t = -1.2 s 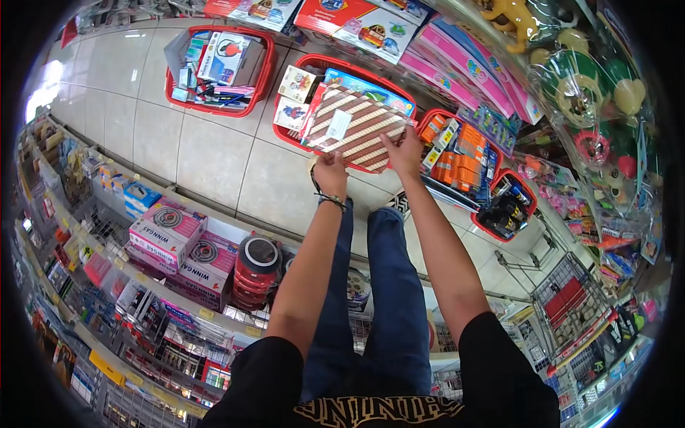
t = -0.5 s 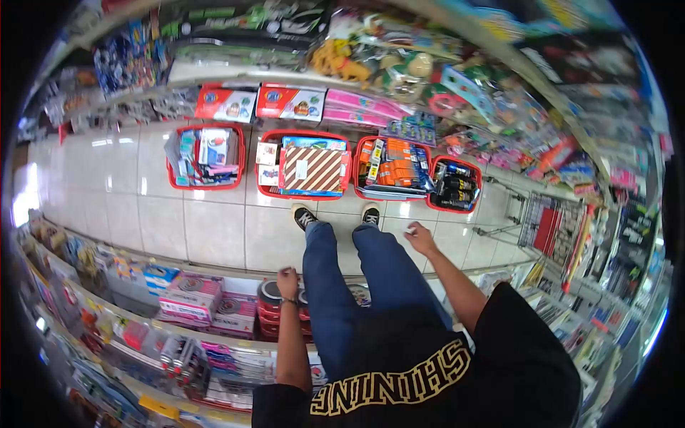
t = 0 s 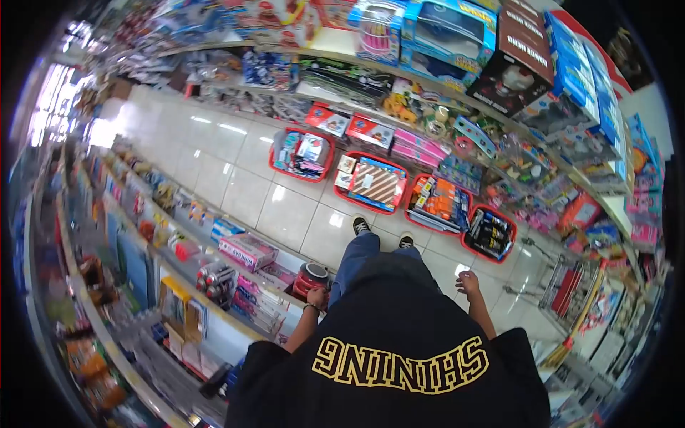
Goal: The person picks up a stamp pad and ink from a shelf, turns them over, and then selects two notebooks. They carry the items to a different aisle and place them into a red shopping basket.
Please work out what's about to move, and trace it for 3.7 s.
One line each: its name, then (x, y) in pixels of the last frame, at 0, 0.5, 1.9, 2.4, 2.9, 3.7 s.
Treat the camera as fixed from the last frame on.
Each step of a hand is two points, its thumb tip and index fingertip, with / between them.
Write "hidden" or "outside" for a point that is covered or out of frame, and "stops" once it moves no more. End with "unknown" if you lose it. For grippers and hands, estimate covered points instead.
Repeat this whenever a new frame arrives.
left hand: (323, 287)/(324, 287) (334, 277)/(340, 281) (289, 263)/(291, 262) (285, 250)/(287, 249) (265, 221)/(267, 221) (230, 220)/(233, 217)
right hand: (459, 274)/(459, 273) (452, 273)/(454, 272) (382, 233)/(386, 232) (371, 195)/(373, 195) (347, 203)/(352, 203) (303, 211)/(309, 213)

